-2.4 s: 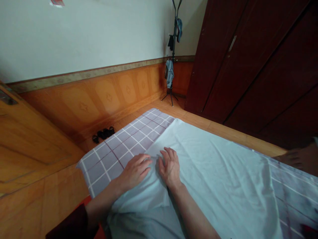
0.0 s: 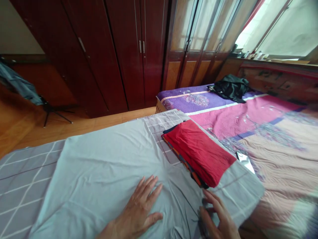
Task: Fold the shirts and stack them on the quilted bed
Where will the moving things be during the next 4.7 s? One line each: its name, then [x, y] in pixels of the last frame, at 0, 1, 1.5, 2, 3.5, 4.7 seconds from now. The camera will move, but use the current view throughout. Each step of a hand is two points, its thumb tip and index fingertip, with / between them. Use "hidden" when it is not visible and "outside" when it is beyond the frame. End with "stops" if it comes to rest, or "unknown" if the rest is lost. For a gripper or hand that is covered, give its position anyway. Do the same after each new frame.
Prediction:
pale blue-grey T-shirt: [112, 183] [99, 184] [105, 184] [102, 187] [106, 182] [104, 181]
left hand: [161, 217]/[165, 187] [142, 182]/[144, 174] [146, 185]/[144, 172] [148, 199]/[154, 196] [143, 178]/[144, 173] [135, 175]/[139, 170]
right hand: [202, 206]/[201, 192] [155, 205]/[150, 193] [173, 234]/[166, 218] [168, 227]/[162, 225] [163, 160]/[161, 163] [163, 164]/[161, 161]

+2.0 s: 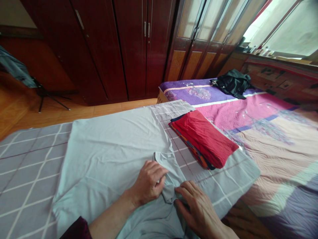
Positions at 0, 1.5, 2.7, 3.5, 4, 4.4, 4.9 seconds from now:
pale blue-grey T-shirt: [118, 166] [120, 162] [119, 161] [116, 167] [128, 179] [126, 187] [122, 197]
left hand: [163, 176]/[168, 174] [154, 160]/[156, 156] [147, 157]/[151, 153] [146, 155]/[146, 151] [143, 159]/[144, 153] [143, 216]/[147, 220] outside
right hand: [181, 199]/[175, 198] [173, 146]/[170, 148] [174, 149]/[171, 146] [191, 208]/[184, 191] [184, 212]/[179, 198] [192, 213]/[181, 205] outside/[184, 226]

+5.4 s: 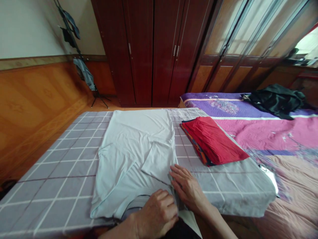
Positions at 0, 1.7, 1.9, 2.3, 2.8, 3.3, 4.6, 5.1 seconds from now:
pale blue-grey T-shirt: [137, 151] [137, 152] [138, 151] [139, 147] [137, 143] stops
right hand: [174, 181]/[168, 173] [177, 177]/[169, 170] [161, 153]/[155, 149] [162, 126]/[163, 121] [157, 117]/[161, 113] [137, 125]/[137, 119] [100, 136]/[104, 126] [105, 122]/[109, 115]

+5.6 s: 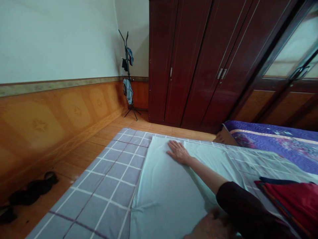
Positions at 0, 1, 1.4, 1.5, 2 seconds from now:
pale blue-grey T-shirt: [179, 196] outside outside outside outside

